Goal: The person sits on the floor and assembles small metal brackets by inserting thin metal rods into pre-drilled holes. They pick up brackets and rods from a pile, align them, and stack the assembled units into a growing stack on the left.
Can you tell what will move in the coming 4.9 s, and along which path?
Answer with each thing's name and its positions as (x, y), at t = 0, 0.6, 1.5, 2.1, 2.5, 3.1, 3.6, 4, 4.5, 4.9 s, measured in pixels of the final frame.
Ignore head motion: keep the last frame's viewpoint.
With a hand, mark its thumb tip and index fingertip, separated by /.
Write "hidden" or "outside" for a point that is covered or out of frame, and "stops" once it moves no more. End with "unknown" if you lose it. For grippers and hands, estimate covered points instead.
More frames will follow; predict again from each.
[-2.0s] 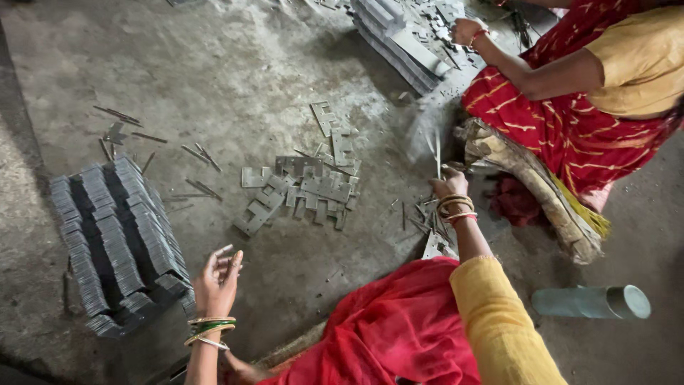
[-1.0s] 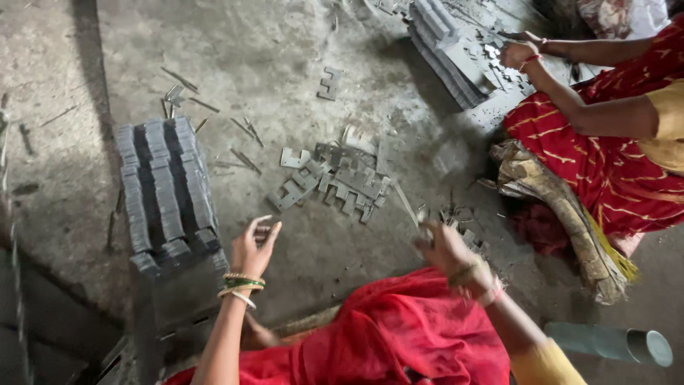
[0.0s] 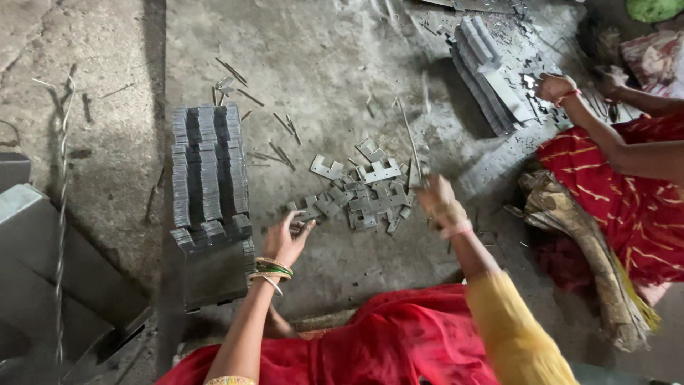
bent metal wire hook: (411, 150) (469, 217) (390, 223) (439, 202) (416, 195) stops
left hand: (314, 223)/(304, 214) (322, 232)/(311, 219) (318, 242)/(306, 224) (319, 243)/(308, 225) (317, 241)/(306, 224) (305, 224)/(303, 224) (297, 222)/(293, 222) (287, 217)/(285, 222) (291, 225)/(287, 220) (277, 211)/(277, 212)
right hand: (414, 187)/(422, 179) (461, 246)/(473, 232) (404, 250)/(409, 234) (444, 241)/(456, 221) (373, 225)/(365, 212) (358, 216)/(351, 201) (324, 227)/(319, 210) (334, 203)/(331, 191) (321, 239)/(313, 230) (340, 218)/(339, 207)

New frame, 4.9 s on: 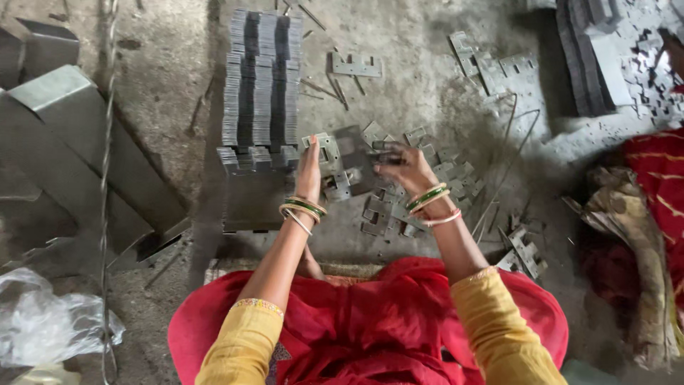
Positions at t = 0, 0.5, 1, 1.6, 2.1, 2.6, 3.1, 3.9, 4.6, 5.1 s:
bunch of E-shaped metal plates: (326, 167) (335, 180) (344, 182) (348, 188) (345, 191) (346, 193) (348, 187) (339, 183) (341, 187) (347, 186)
left hand: (317, 142)/(315, 142) (339, 154)/(330, 151) (340, 153)/(336, 156) (342, 158)/(340, 156) (348, 164)/(347, 167) (348, 160)/(356, 169) (338, 155)/(338, 166) (312, 149)/(351, 166) (329, 156)/(341, 161) (341, 154)/(348, 158)
right hand: (382, 166)/(383, 153) (377, 199)/(397, 186) (404, 216)/(411, 192) (417, 182)/(420, 172) (411, 197)/(405, 177) (426, 205)/(429, 183) (413, 186)/(416, 172) (405, 204)/(422, 182) (404, 196)/(413, 184) (377, 220)/(395, 198)

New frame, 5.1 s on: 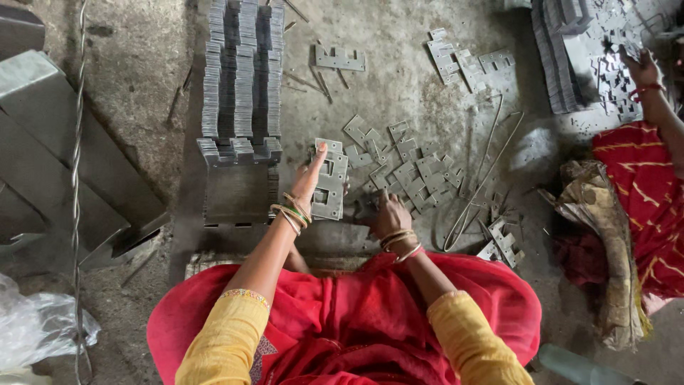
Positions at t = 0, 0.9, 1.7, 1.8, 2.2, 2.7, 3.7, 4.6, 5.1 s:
left hand: (322, 148)/(329, 152) (311, 144)/(312, 146) (320, 148)/(337, 163) (320, 150)/(332, 161) (320, 154)/(322, 152) (305, 150)/(316, 144) (317, 155)/(323, 155) (325, 158)/(318, 155) (311, 158)/(315, 153)
right hand: (358, 214)/(377, 192) (366, 217)/(384, 199) (403, 192)/(413, 179) (409, 189)/(416, 178) (394, 184)/(390, 167) (391, 178)/(388, 173) (396, 193)/(401, 171) (387, 203)/(407, 186) (402, 175)/(419, 155)

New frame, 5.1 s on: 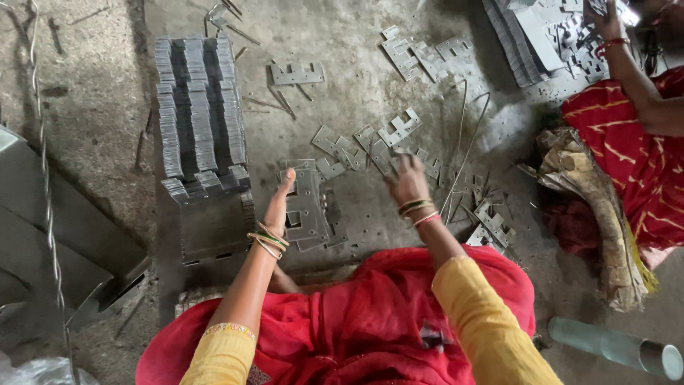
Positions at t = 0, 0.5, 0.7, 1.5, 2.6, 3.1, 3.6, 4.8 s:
bunch of E-shaped metal plates: (306, 203) (299, 203) (298, 201) (293, 200) (212, 197) (214, 190) (214, 189) hidden
left hand: (285, 177)/(292, 171) (271, 173)/(272, 166) (267, 172)/(269, 164) (278, 176)/(296, 175) (200, 229)/(100, 180) (200, 213)/(141, 155) (205, 203)/(141, 149) (290, 174)/(288, 172)
right hand: (380, 176)/(392, 153) (401, 183)/(419, 161) (393, 186)/(411, 168) (331, 192)/(343, 180) (234, 200)/(272, 161) (232, 202)/(251, 148) (219, 202)/(247, 153) (327, 173)/(330, 154)

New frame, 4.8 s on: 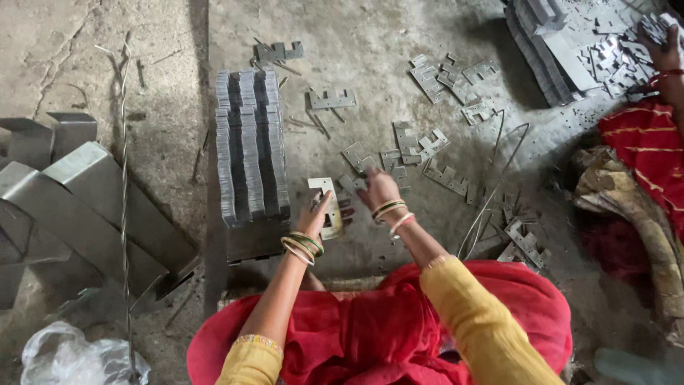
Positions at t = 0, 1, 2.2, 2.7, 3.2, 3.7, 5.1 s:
bunch of E-shaped metal plates: (326, 207) (330, 205) (332, 210) (339, 214) (330, 205) (331, 209) (343, 214)
left hand: (326, 193)/(324, 193) (328, 202)/(322, 194) (331, 196)/(337, 196) (334, 195)/(346, 199) (321, 192)/(337, 193) (320, 192)/(330, 196) (342, 191)/(345, 195)
right hand: (360, 195)/(363, 178) (362, 187)/(368, 164) (407, 198)/(410, 186) (413, 164)/(416, 150) (402, 211)/(396, 200) (388, 210)/(388, 195) (478, 216)/(500, 212)

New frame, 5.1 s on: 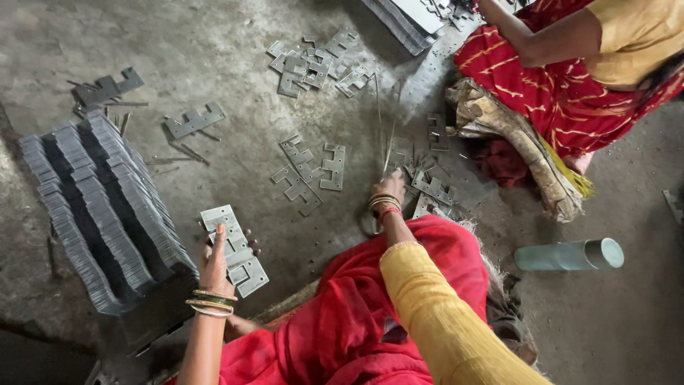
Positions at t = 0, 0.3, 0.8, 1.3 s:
bent metal wire hook: (386, 148) (386, 154) (481, 182) (475, 217)
left hand: (220, 228)/(229, 227) (222, 224)/(232, 221) (230, 218)/(235, 218) (236, 217)/(240, 214)
right hand: (377, 184)/(395, 172) (374, 178)/(376, 177) (477, 205)/(476, 207) (471, 230)/(465, 228)

